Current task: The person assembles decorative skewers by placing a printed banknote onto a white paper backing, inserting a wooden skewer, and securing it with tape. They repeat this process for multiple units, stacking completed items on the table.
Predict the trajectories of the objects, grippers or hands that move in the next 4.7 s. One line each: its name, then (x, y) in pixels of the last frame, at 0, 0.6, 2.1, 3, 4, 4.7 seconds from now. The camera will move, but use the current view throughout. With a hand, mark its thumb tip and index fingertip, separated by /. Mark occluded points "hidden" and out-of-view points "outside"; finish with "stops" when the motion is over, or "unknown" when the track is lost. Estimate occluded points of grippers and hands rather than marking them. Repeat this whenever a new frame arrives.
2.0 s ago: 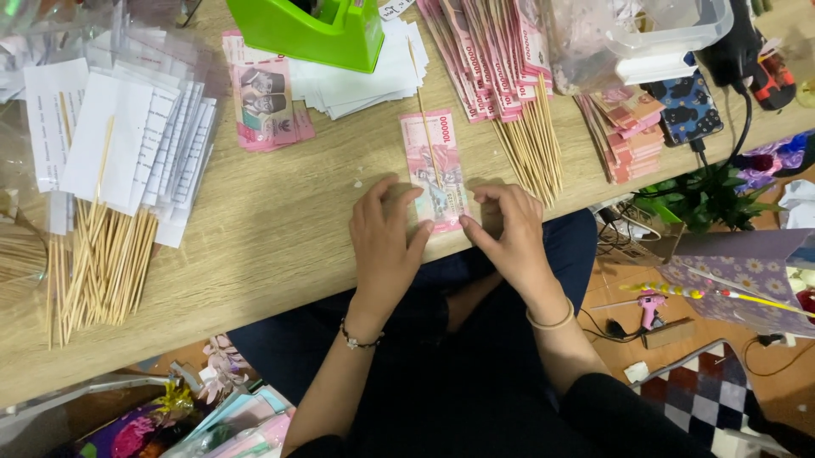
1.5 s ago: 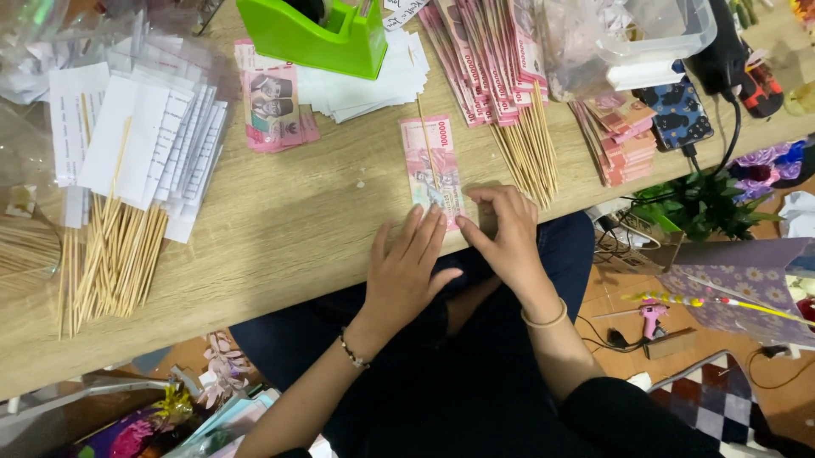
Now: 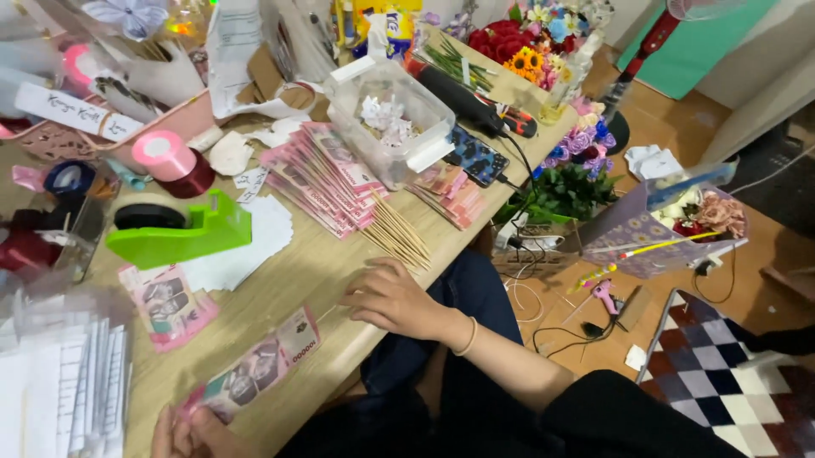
pink banknote in clear sleeve on a skewer: (253, 370) (220, 361) (247, 337) (248, 338) (336, 164) hidden
left hand: (191, 410)/(166, 412) (156, 424)/(131, 411) (182, 378)/(109, 378) (312, 371)/(261, 320) (195, 385)/(212, 374) (176, 391)/(171, 383)
right hand: (352, 317)/(339, 303) (336, 292)/(323, 290) (340, 284)/(331, 293) (335, 291)/(328, 293) (407, 217)/(407, 217) (304, 322)/(298, 316)

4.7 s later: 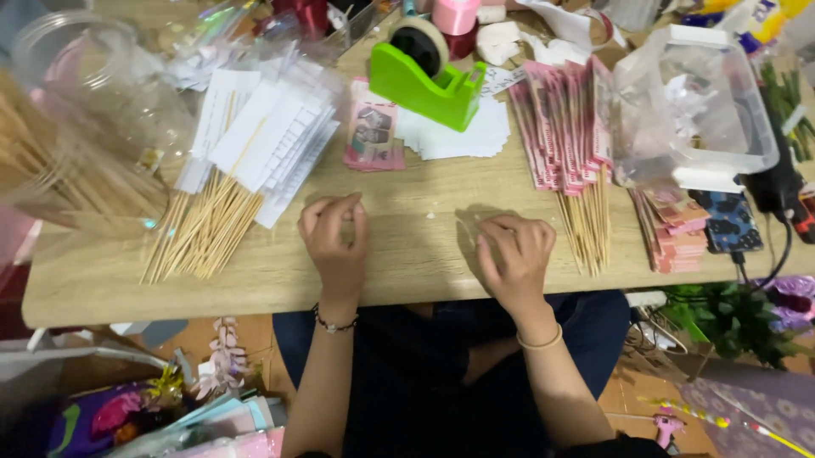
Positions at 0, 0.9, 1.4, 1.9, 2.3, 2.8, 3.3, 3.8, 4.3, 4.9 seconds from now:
clear plastic sleeve with wooden skewer: (225, 112) (212, 113) (176, 91) (432, 170) (490, 220) (477, 238) (467, 242) stops
white paper backing slip: (224, 114) (212, 115) (175, 92) (425, 174) (485, 219) (470, 238) (462, 242) stops
pink 100000 banknote: (373, 125) (373, 125) (373, 125) (373, 125) (373, 125) (373, 125) (373, 125) (373, 124) (373, 126) (414, 211)
left hand: (358, 204)/(360, 195) (207, 205)/(200, 201) (157, 206)/(155, 199) (322, 246)/(328, 238) (376, 243)/(379, 239) (375, 238)/(384, 235) (368, 193)/(374, 179) (373, 159)/(381, 154) (384, 127)/(380, 125) (412, 250)/(411, 240)
right hand: (478, 233)/(480, 225) (457, 237)/(454, 234) (458, 236)/(456, 234) (562, 214)/(542, 182) (545, 223)/(553, 207) (560, 231)/(541, 221) (531, 241)/(517, 240) (533, 241)/(516, 242) (461, 153)/(503, 93) (491, 187)/(489, 168)

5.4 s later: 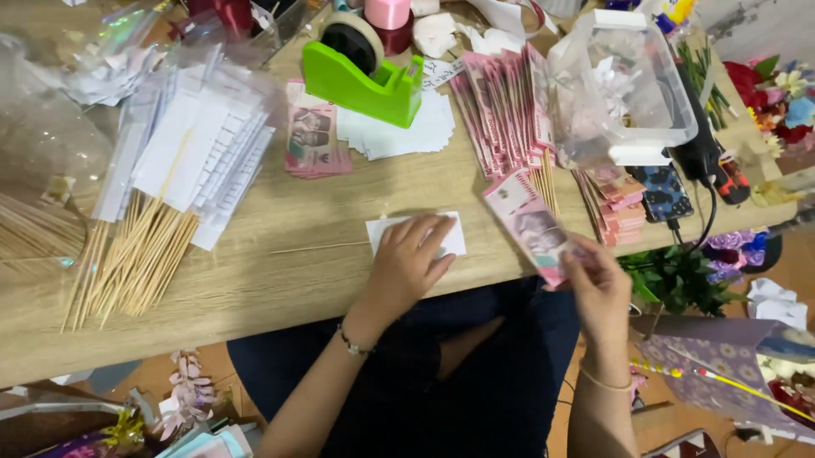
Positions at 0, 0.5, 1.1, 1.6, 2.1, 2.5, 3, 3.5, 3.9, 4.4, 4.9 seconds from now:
clear plastic sleeve with wooden skewer: (423, 237) (421, 233) (426, 242) (426, 242) (427, 244) (430, 245) (435, 253) (429, 255) (440, 256) stops
white paper backing slip: (416, 237) (413, 234) (419, 241) (420, 242) (419, 244) (422, 245) (425, 251) (417, 254) (399, 255) hidden hidden
pink 100000 banknote: (532, 226) (541, 239) (521, 256) (523, 254) (528, 256) (517, 257) (496, 263) (488, 260) (468, 259) (453, 258) (448, 258)
left hand: (454, 256)/(454, 221) (454, 252)/(449, 208) (463, 272)/(452, 208) (461, 270)/(455, 212) (459, 273)/(455, 213) (462, 279)/(462, 220) (411, 242)/(412, 228) (353, 242)/(347, 241) (361, 250)/(360, 246) (368, 251)/(365, 248) (367, 249)/(366, 248)
right hand: (563, 257)/(569, 236) (575, 257)/(579, 235) (560, 262)/(555, 243) (562, 256)/(555, 238) (566, 254)/(557, 237) (554, 253)/(543, 235) (534, 262)/(545, 226) (540, 270)/(541, 260) (521, 267)/(521, 259) (506, 266)/(506, 261) (500, 266)/(505, 262)

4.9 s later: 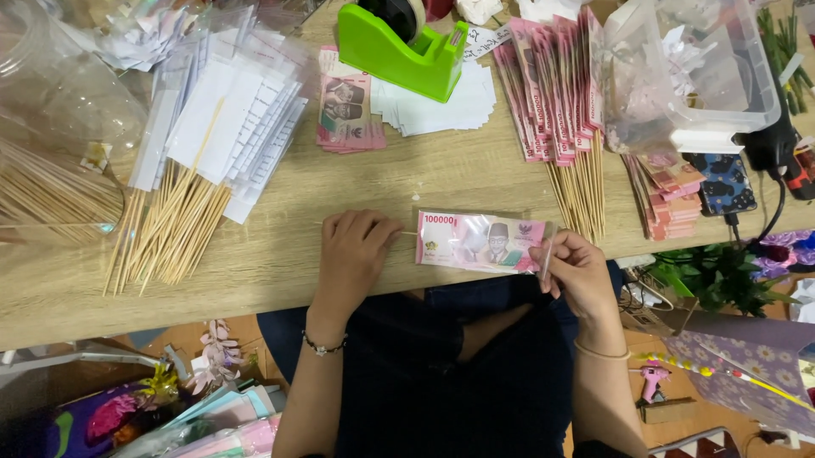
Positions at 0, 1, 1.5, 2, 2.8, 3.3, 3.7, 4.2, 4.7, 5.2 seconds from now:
clear plastic sleeve with wooden skewer: (478, 242) (447, 229) (447, 215) (444, 220) (451, 223) (444, 220) stops
white paper backing slip: hidden (442, 229) (445, 212) (442, 217) (461, 227) (468, 230) (531, 253) (462, 137) (440, 120) (438, 107)
pink 100000 banknote: (481, 243) (495, 234) (488, 234) (487, 235) (412, 202) (409, 207) (438, 223) stops
left hand: (400, 231)/(399, 229) (368, 219)/(376, 216) (402, 235)/(404, 195) (401, 234)/(399, 186) (402, 235)/(400, 195) (402, 236)/(394, 201) (400, 240)/(391, 206) (461, 181)/(467, 136) (455, 163)/(441, 117) (454, 159)/(428, 106)
right hand: (537, 254)/(543, 251) (521, 231)/(506, 238) (496, 246)/(490, 238) (488, 243)/(478, 237) (509, 261)/(505, 246) (500, 274)/(500, 235) (573, 272)/(569, 263) (495, 139)/(488, 121) (479, 119)/(474, 107) (446, 147)/(451, 107)

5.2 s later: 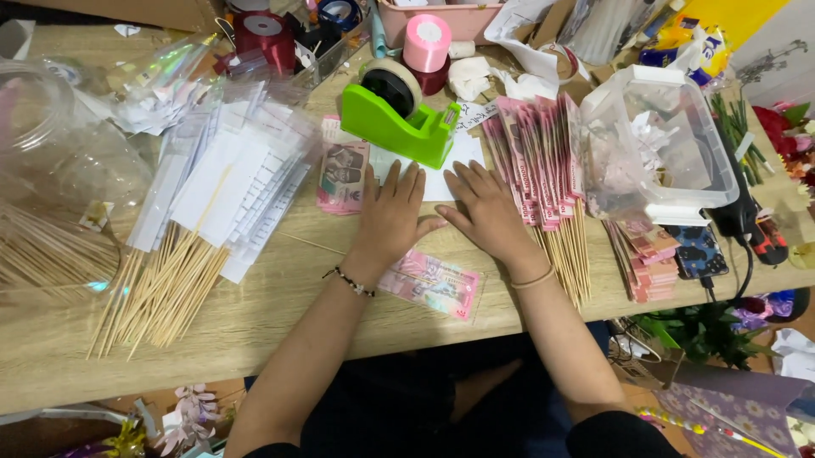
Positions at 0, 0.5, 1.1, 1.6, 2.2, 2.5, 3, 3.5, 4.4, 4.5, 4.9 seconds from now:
thin translucent adhesive liner strip: hidden hidden hidden hidden hidden hidden hidden hidden (485, 287) (485, 287) (496, 310)
left hand: (447, 222)/(423, 173) (445, 222)/(420, 177) (448, 215)/(420, 172) (444, 210)/(417, 170) (445, 242)/(432, 202) (458, 307)/(464, 294) (471, 310)/(480, 292) (466, 310)/(478, 292) (477, 302)/(486, 280) stops
right hand: (439, 211)/(444, 174) (442, 209)/(446, 177) (439, 210)/(445, 172) (438, 208)/(451, 167) (455, 243)/(468, 183) (518, 284)/(517, 274) (478, 325)/(483, 305) (480, 315)/(487, 300) (490, 283)/(494, 280) (491, 283)/(494, 281) (512, 310)/(521, 312)

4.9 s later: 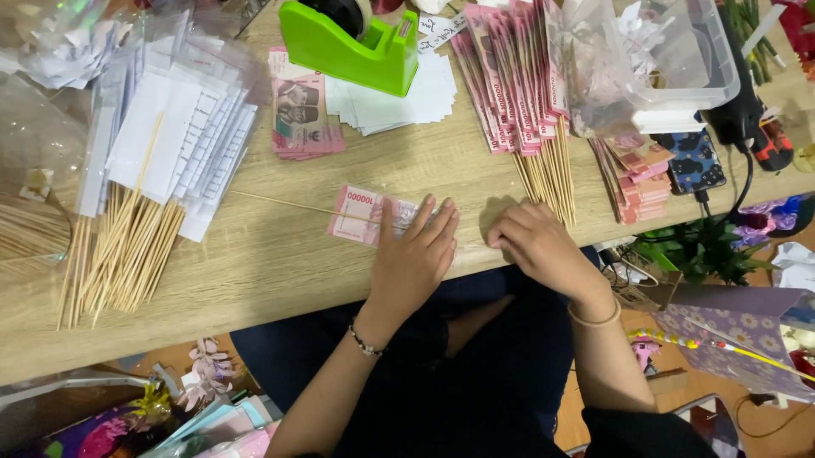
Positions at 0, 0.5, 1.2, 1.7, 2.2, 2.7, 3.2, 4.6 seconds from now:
thin translucent adhesive liner strip: (474, 246) (499, 252) (607, 97) hidden hidden hidden hidden hidden
left hand: (454, 240)/(461, 212) (477, 251)/(472, 209) (604, 116)/(607, 114) (636, 60)/(643, 68) (588, 71)/(603, 78) (602, 85)/(651, 63) (598, 64)/(620, 68) (644, 32)/(680, 34)
right hand: (490, 245)/(500, 245) (535, 265)/(538, 263) (613, 223)/(620, 224) (612, 212)/(618, 213) (609, 223)/(612, 223) (612, 228)/(611, 229) (602, 224)/(603, 227) (687, 140)/(699, 128)

